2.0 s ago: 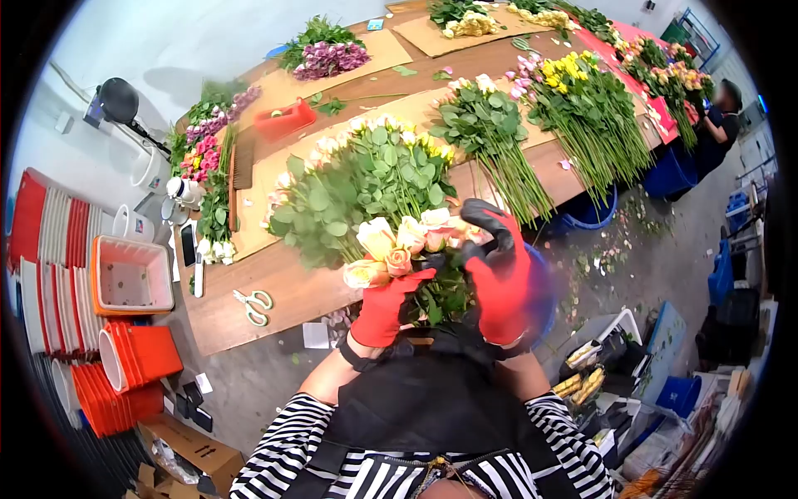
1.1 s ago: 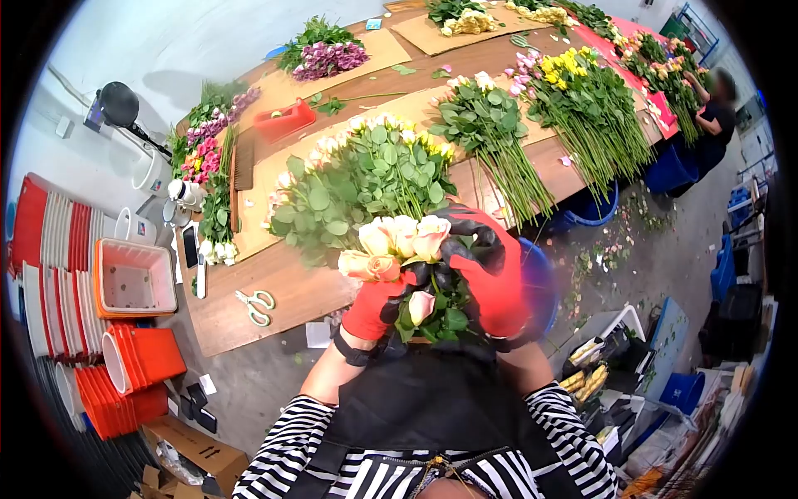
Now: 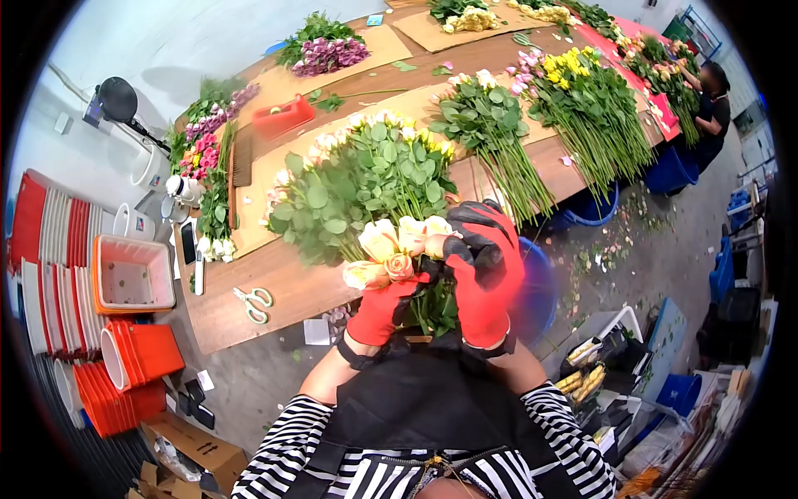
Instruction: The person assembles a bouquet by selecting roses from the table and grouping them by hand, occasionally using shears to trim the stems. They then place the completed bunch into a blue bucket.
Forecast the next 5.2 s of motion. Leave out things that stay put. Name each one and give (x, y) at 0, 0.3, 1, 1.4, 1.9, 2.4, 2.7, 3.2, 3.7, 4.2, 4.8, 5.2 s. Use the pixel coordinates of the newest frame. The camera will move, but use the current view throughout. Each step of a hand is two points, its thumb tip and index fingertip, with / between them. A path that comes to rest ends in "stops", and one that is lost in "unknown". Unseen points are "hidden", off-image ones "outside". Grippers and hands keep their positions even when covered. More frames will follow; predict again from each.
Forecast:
bunch of peach roses: (409, 262) (393, 259) (422, 175) (485, 121) (471, 130) stops
peach rose: hidden hidden hidden hidden hidden (404, 193) (397, 190) (375, 198) (418, 258) (422, 261) (422, 259) (434, 260)
left hand: (416, 289)/(421, 273) (380, 250)/(394, 232) (370, 210)/(372, 185) (342, 235)/(359, 218) (339, 249)/(353, 234) (361, 241)/(376, 230) (362, 241)/(375, 228) (363, 209)/(354, 179) (408, 270)/(397, 239) (412, 277)/(405, 252) (425, 271)/(420, 251) (434, 273)/(423, 253)
right hand: (448, 251)/(464, 226) (479, 249)/(481, 217) (502, 277)/(504, 251) (497, 172)/(508, 154) (419, 235)/(430, 223) (426, 243)/(433, 232) (430, 240)/(437, 227) (445, 294)/(446, 278) (446, 270)/(448, 228) (469, 237)/(455, 234) (460, 243)/(453, 227) (452, 251)/(453, 226)

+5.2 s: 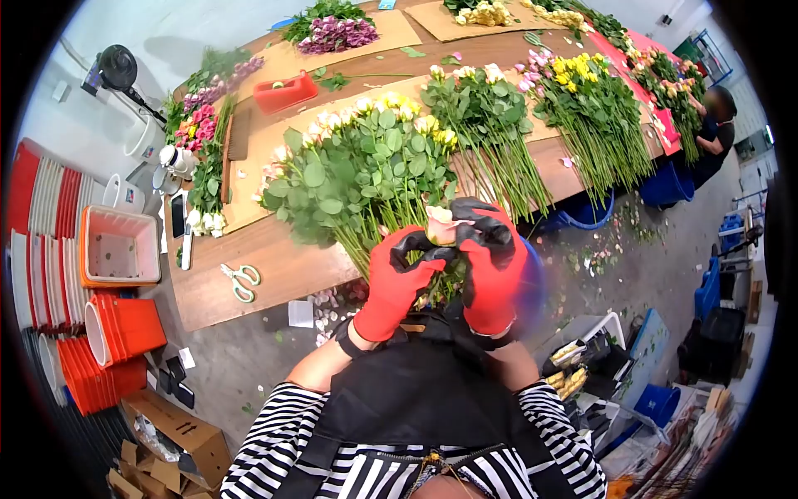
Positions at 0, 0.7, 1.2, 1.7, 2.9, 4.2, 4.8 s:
peach rose: (440, 246) (439, 246) (442, 247) (345, 235) (358, 209) (383, 207) (379, 215)
pale rose: hidden hidden hidden (419, 196) (399, 199) (502, 290) (527, 297)
left hand: (439, 260)/(428, 238) (440, 259)/(434, 243) (440, 258)/(425, 238) (353, 244)/(349, 216) (360, 178)/(360, 163) (346, 197)/(360, 182) (272, 169)/(300, 149)
right hand: (461, 238)/(464, 212) (474, 234)/(465, 223) (445, 245)/(456, 229) (429, 226)/(443, 206) (435, 291)/(438, 269) (497, 323)/(511, 315) (445, 305)/(444, 277)

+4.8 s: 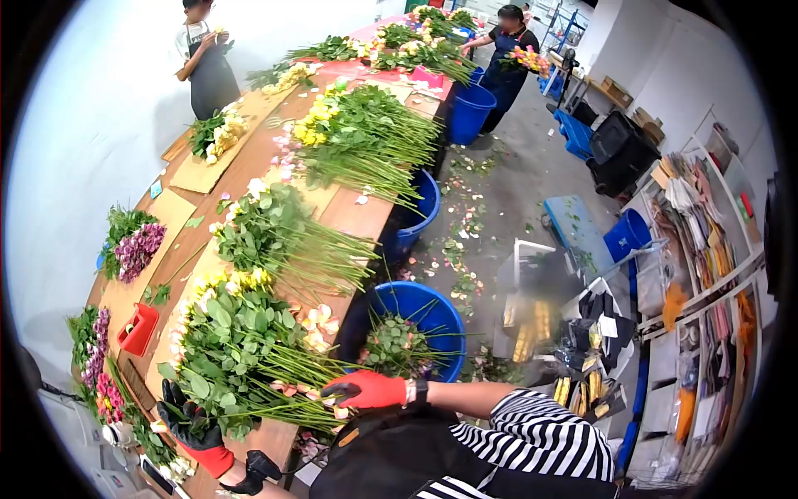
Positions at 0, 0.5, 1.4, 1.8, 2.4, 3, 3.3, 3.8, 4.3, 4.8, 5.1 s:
peach rose: (243, 393) (265, 295) hidden hidden hidden hidden hidden hidden hidden hidden hidden
pale rose: hidden hidden (261, 323) (245, 325) (263, 349) (418, 352) (359, 366) hidden hidden hidden hidden
pale rose: hidden hidden hidden hidden hidden hidden hidden (261, 326) (359, 310) (392, 348) hidden
left hand: (165, 414)/(167, 388) (209, 413)/(211, 392) (240, 431)/(235, 417) (239, 412)/(237, 397) (224, 379)/(225, 361) (234, 412)/(235, 398) (243, 411)/(243, 398) (232, 416)/(230, 401) (230, 397)/(232, 382) (243, 402)/(245, 389) (244, 422)/(242, 409)
right hand: (344, 408)/(326, 389) (357, 341)/(351, 328) (290, 328)/(291, 313) (282, 339)/(277, 325) (317, 363)/(305, 361) (446, 350)/(445, 341) (362, 345)/(355, 329) (302, 344)/(296, 331) (411, 335)/(404, 322) (440, 353)/(440, 341) (343, 366)/(337, 350)

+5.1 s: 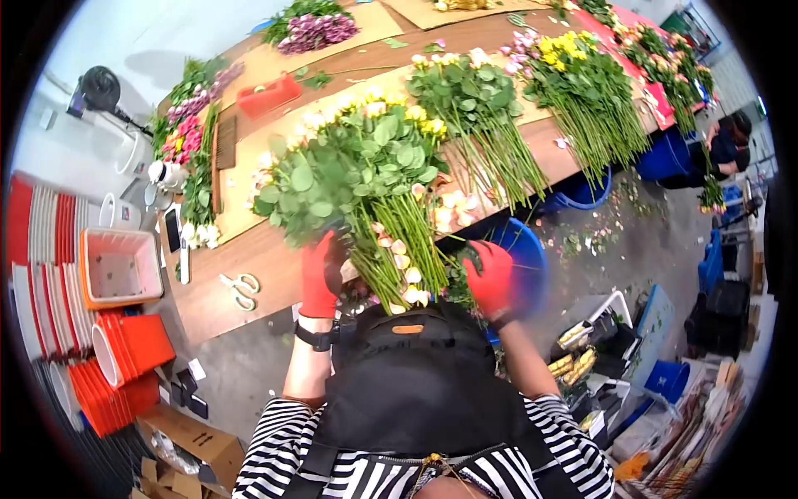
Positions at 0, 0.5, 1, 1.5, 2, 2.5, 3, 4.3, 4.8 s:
peach rose: hidden (380, 153) (395, 166) (404, 220) (402, 229) (422, 240) (444, 244) stops
left hand: (329, 240)/(336, 228) (325, 244)/(334, 230) (327, 191)/(333, 174) (363, 213)/(363, 184) (388, 231)/(386, 205) (422, 248)/(405, 227) (433, 258)/(425, 230) (433, 257)/(425, 232) (441, 257)/(434, 229)
right hand: (465, 263)/(473, 246) (402, 223)/(410, 208) (469, 268)/(462, 256) (463, 293)/(466, 274) (475, 261)/(482, 237) (446, 232)/(448, 212) (495, 244)/(499, 216) (483, 233)/(479, 221) (460, 246)/(480, 217)

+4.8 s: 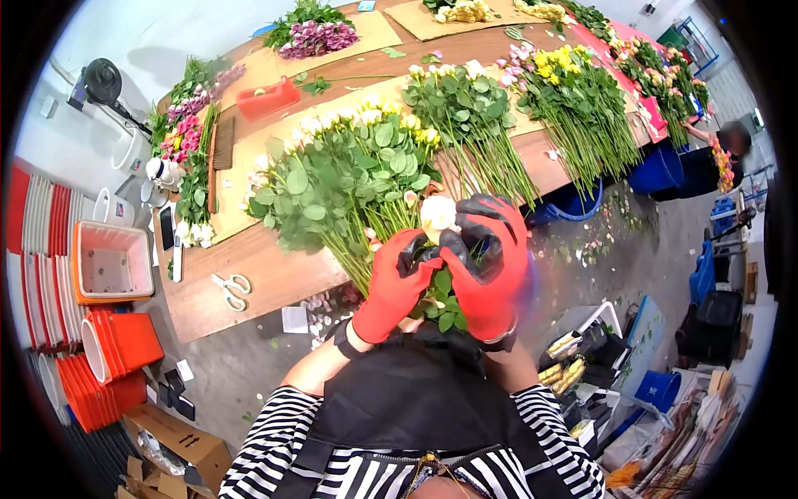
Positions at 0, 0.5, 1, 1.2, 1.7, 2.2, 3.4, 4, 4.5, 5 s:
peach rose: (439, 245) (329, 243) (299, 263) (309, 239) (323, 234) (372, 255) (414, 264) (411, 258) (406, 257) (415, 264)
peach rose: hidden hidden (394, 176) (384, 147) (371, 215) (419, 239) (458, 245) stops
left hand: (431, 258)/(425, 232) (311, 234)/(329, 223) (294, 238)/(307, 220) (312, 214)/(320, 192) (343, 230)/(345, 213) (393, 258)/(396, 242) (432, 271)/(430, 244) (430, 266)/(424, 230) (429, 265)/(435, 241) (448, 263)/(429, 233)
right hand: (448, 247)/(468, 219) (448, 235)/(450, 222) (419, 221)/(425, 207) (437, 240)/(437, 226) (447, 291)/(445, 276) (437, 236)/(444, 201) (480, 247)/(490, 225) (487, 241)/(493, 215) (489, 235)/(486, 218) (473, 244)/(486, 224)

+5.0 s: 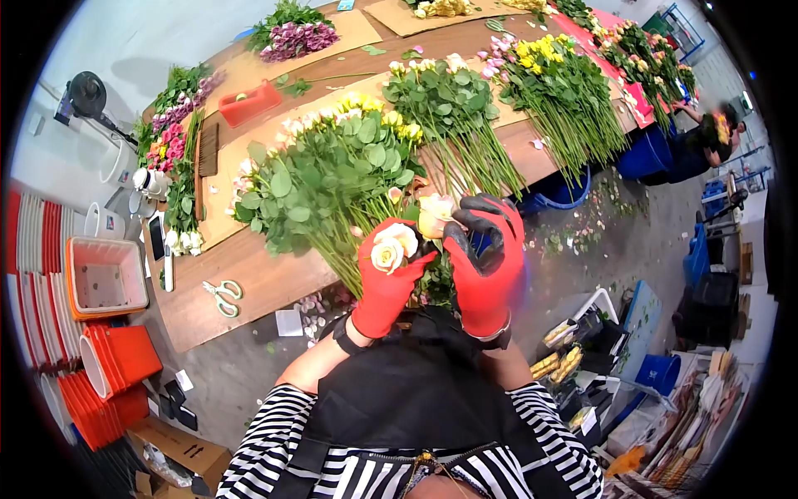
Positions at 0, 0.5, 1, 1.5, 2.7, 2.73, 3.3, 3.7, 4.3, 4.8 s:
peach rose: (399, 259) (363, 257) (299, 262) (305, 262) (329, 222) (328, 221) (332, 235) (338, 234) (310, 254) (307, 248)
peach rose: (435, 240) (404, 238) (318, 240) (320, 255) (350, 218) (350, 218) (347, 219) (351, 220) (318, 239) (316, 235)
pale rose: hidden hidden hidden (376, 172) (418, 182) (422, 183) (382, 182) (389, 219) (477, 198) hidden
left hand: (432, 257)/(411, 227) (386, 263)/(380, 245) (314, 248)/(323, 231) (312, 245)/(319, 229) (338, 219)/(330, 187) (339, 221)/(331, 189) (341, 217)/(348, 203) (350, 213)/(356, 195) (310, 217)/(326, 207) (314, 219)/(325, 207)
right hand: (454, 236)/(467, 215) (472, 229)/(463, 223) (384, 228)/(392, 204) (391, 215)/(403, 205) (434, 268)/(442, 241) (436, 267)/(445, 239) (422, 271)/(418, 248) (420, 259)/(414, 244) (503, 271)/(505, 264) (445, 252)/(453, 236)

